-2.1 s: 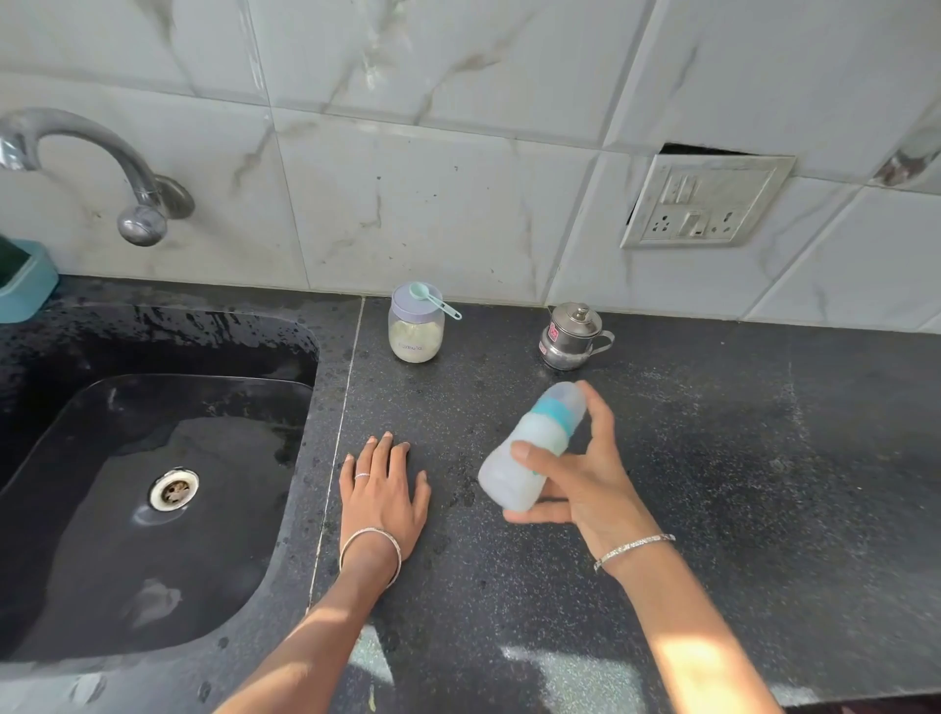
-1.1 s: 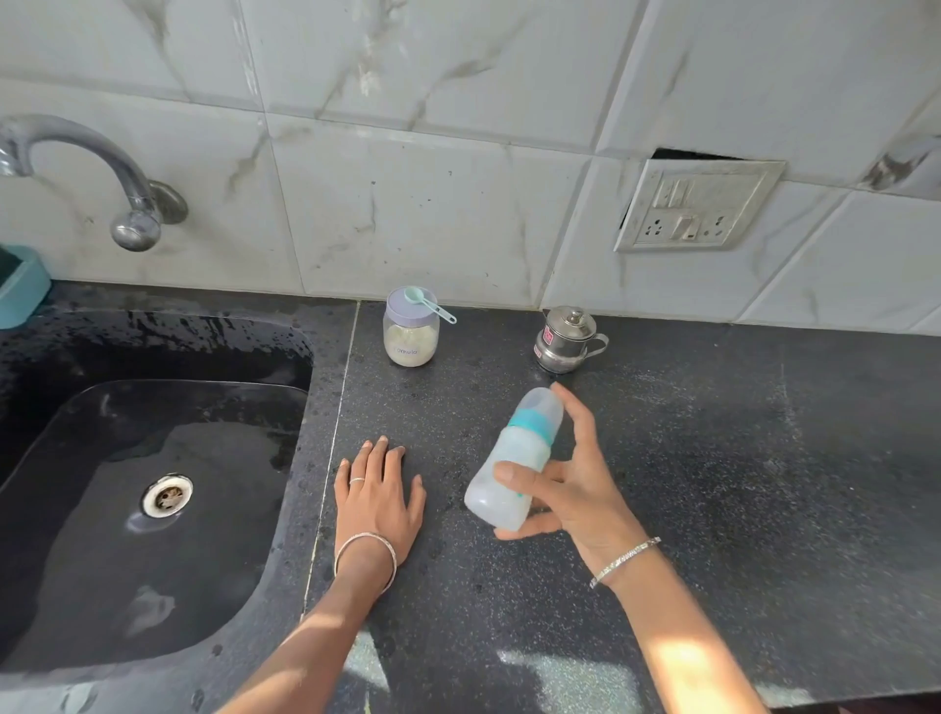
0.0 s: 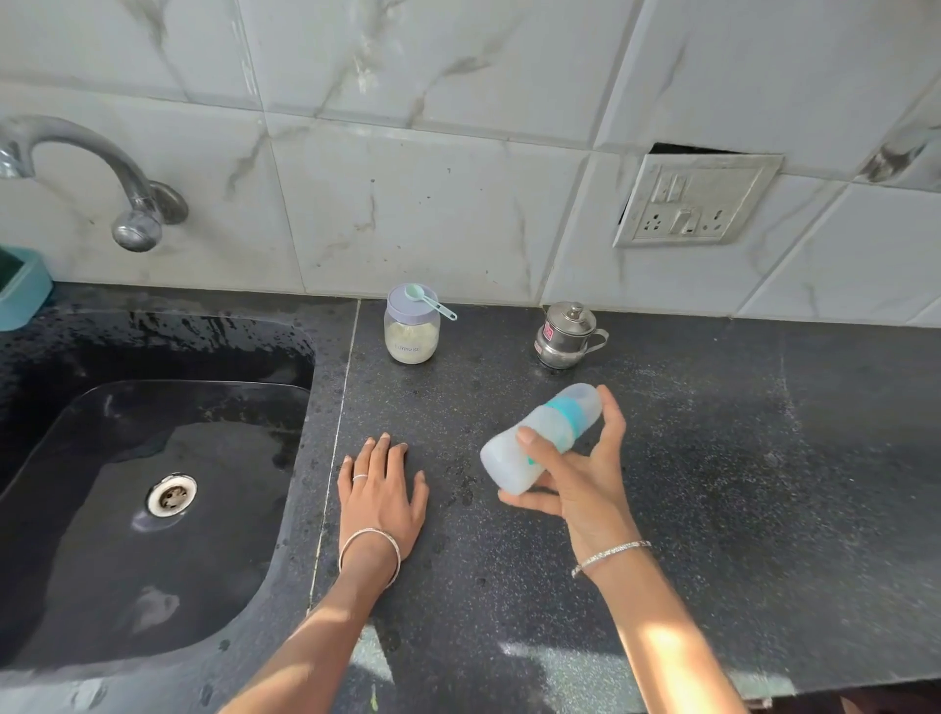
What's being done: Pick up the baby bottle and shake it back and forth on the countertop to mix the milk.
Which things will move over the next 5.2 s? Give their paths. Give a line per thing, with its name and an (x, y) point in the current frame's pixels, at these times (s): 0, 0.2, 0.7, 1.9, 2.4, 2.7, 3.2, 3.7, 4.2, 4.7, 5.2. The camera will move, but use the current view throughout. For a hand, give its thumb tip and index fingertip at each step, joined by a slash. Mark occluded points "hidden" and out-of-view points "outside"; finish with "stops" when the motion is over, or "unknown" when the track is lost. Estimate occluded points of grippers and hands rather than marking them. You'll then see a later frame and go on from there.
baby bottle with turquoise collar: (540, 439) (540, 438) (532, 449) (544, 447) (539, 445) (549, 435) (539, 447) (515, 462) (530, 434) (513, 461) (542, 442)
right hand: (512, 445)/(582, 383) (514, 442)/(579, 378) (516, 453)/(573, 383) (525, 448)/(584, 385) (517, 449)/(577, 389) (521, 442)/(583, 380) (514, 453)/(571, 387) (500, 467)/(547, 392) (507, 438)/(565, 381) (498, 470)/(541, 393) (520, 447)/(577, 386)

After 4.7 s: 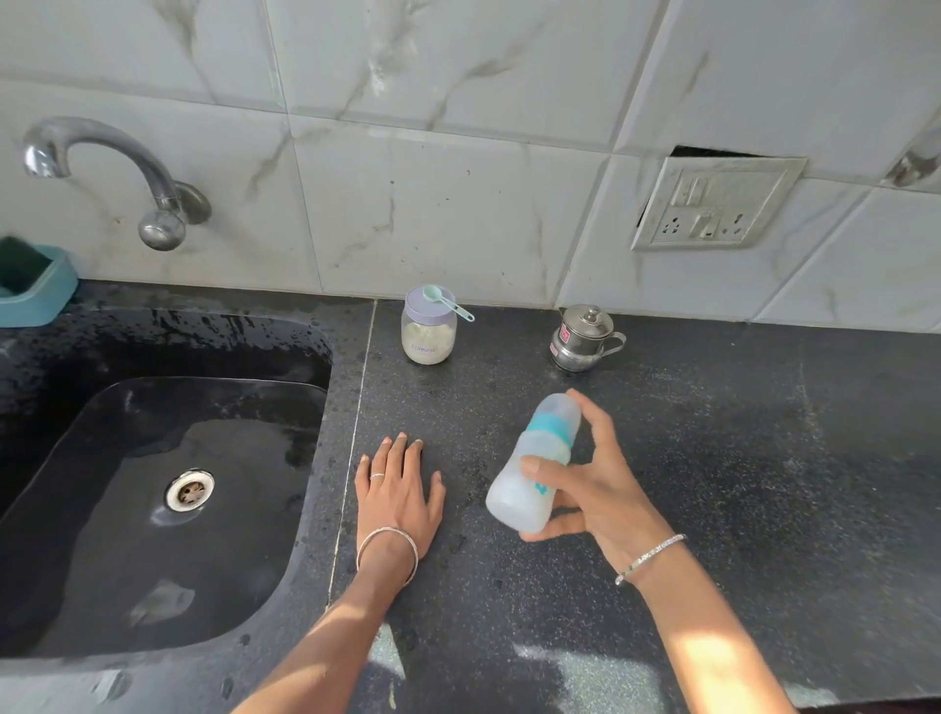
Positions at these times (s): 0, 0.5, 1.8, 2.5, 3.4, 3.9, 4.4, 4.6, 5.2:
baby bottle with turquoise collar: (534, 464) (563, 445) (546, 451) (523, 460) (524, 455) (544, 443) (542, 442) (532, 465) (537, 449)
right hand: (520, 472)/(562, 395) (541, 450)/(599, 390) (523, 451)/(588, 395) (507, 465)/(555, 386) (512, 460)/(551, 382) (527, 449)/(571, 383) (527, 448)/(570, 382) (522, 468)/(557, 390) (525, 452)/(562, 382)

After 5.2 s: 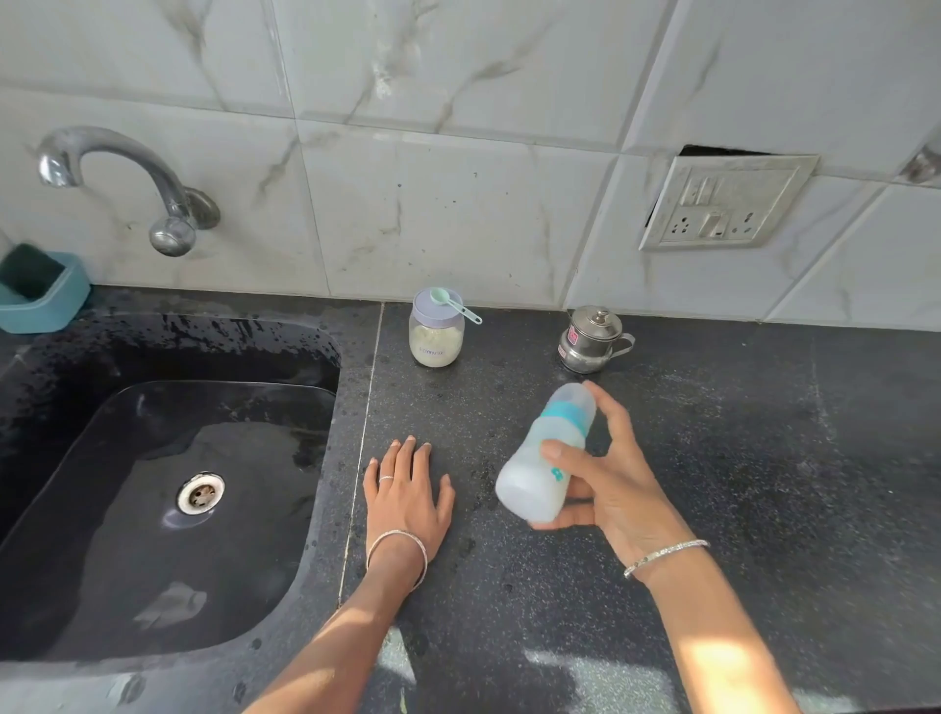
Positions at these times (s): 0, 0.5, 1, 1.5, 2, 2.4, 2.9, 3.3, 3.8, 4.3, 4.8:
baby bottle with turquoise collar: (547, 453) (560, 441) (568, 443) (550, 457) (580, 430) (555, 447) (563, 453) (579, 439) (567, 458) (576, 445) (576, 438)
right hand: (535, 457)/(572, 386) (539, 448)/(593, 381) (548, 449)/(599, 378) (537, 466)/(576, 381) (565, 435)/(614, 373) (534, 457)/(585, 383) (544, 455)/(598, 387) (561, 443)/(610, 379) (553, 459)/(598, 383) (557, 447)/(604, 378) (558, 436)/(607, 378)

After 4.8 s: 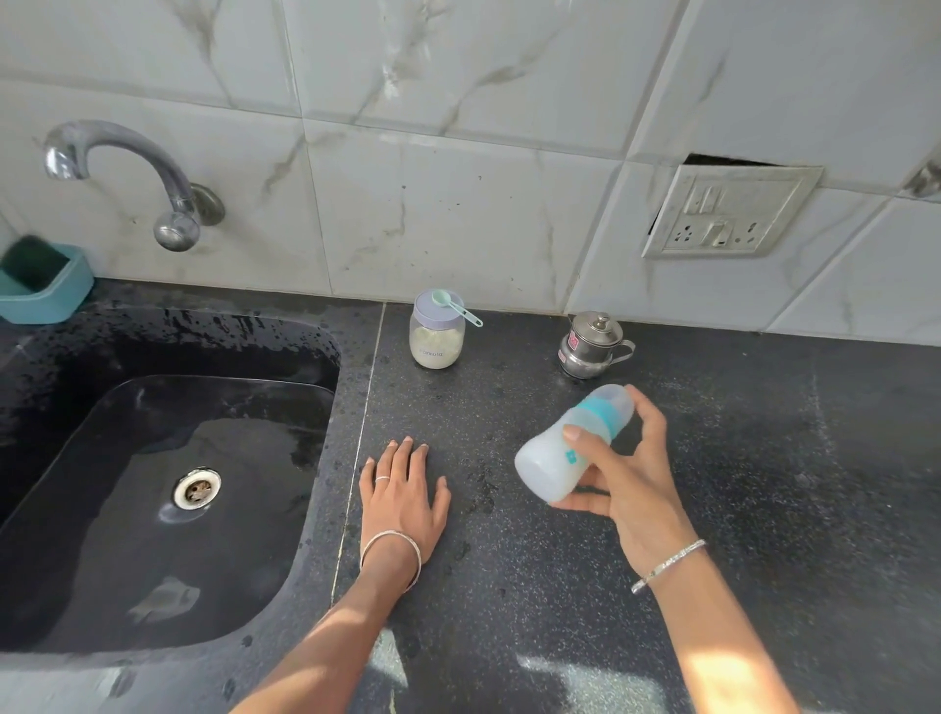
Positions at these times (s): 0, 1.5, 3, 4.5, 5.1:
baby bottle with turquoise collar: (573, 443) (556, 466) (625, 410) (625, 432) (595, 430)
right hand: (555, 441)/(606, 384) (543, 476)/(587, 391) (620, 423)/(679, 318) (613, 429)/(666, 376) (587, 424)/(637, 372)

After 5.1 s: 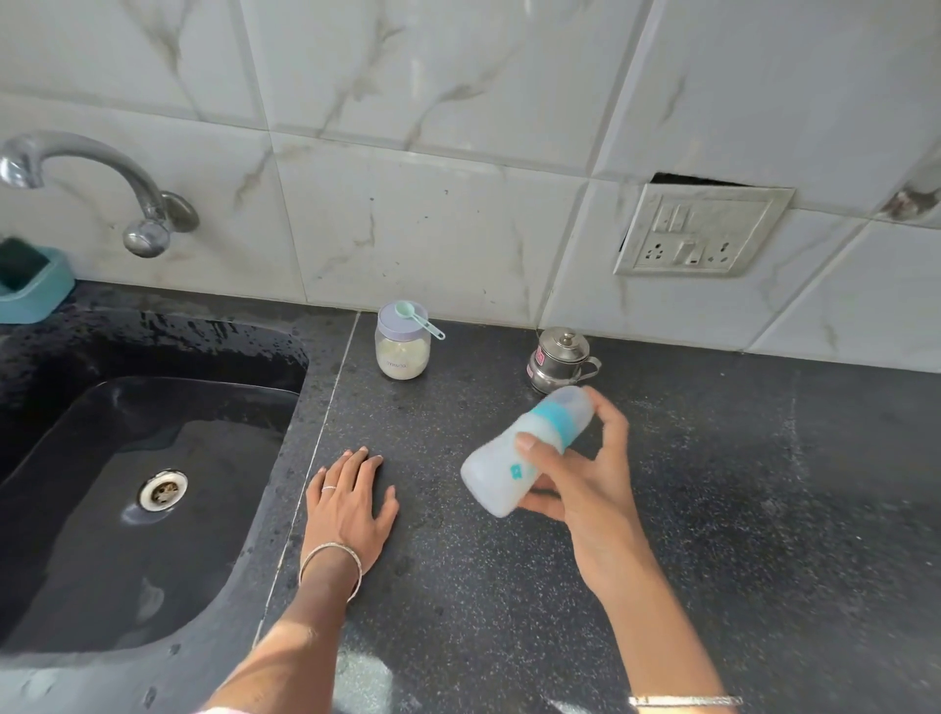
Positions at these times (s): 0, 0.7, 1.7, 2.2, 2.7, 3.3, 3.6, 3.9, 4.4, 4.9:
baby bottle with turquoise collar: (525, 450) (518, 447) (501, 455) (508, 455) (495, 471) (501, 477) (495, 480) (485, 488) (532, 458) (501, 481)
right hand: (514, 444)/(574, 393) (498, 442)/(563, 400) (490, 445)/(543, 403) (501, 441)/(552, 397) (492, 457)/(538, 411) (499, 466)/(542, 414) (489, 467)/(531, 416) (480, 477)/(520, 425) (522, 448)/(573, 409) (500, 465)/(544, 416)

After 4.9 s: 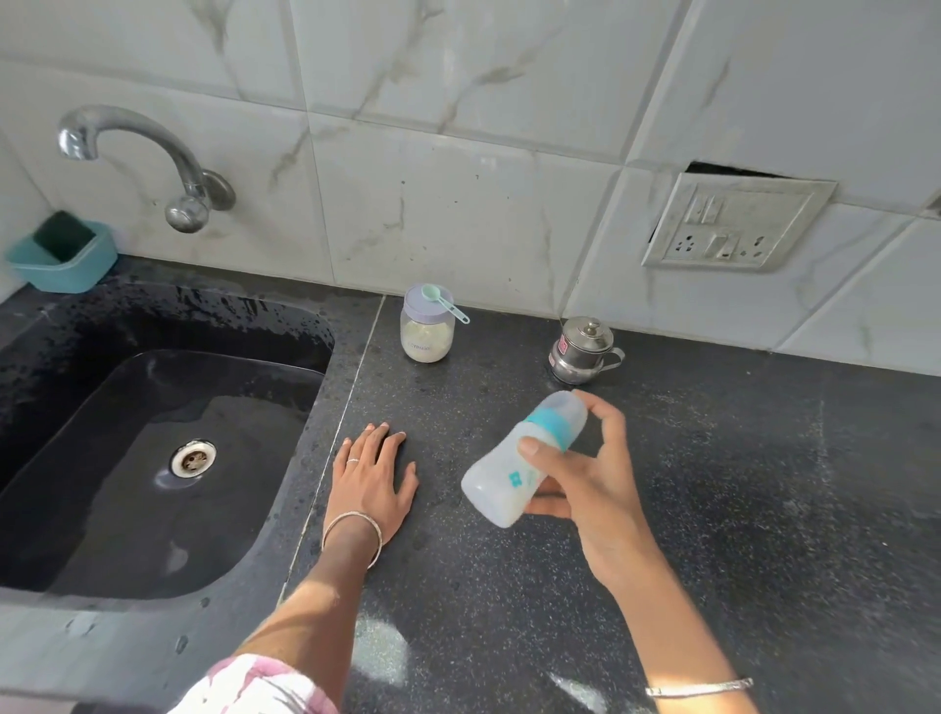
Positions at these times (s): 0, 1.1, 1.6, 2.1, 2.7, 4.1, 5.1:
baby bottle with turquoise collar: (523, 459) (509, 461) (506, 469) (521, 452) (518, 457) (558, 416) (509, 340)
left hand: (411, 462)/(398, 434) (411, 462)/(399, 435) (411, 464)/(398, 438) (411, 463)/(399, 436) (410, 464)/(398, 438) (411, 465)/(399, 438) (390, 428)/(393, 424)
right hand: (523, 444)/(569, 399) (505, 450)/(551, 400) (503, 458)/(549, 404) (516, 441)/(565, 400) (514, 444)/(561, 398) (550, 430)/(598, 355) (495, 354)/(522, 326)

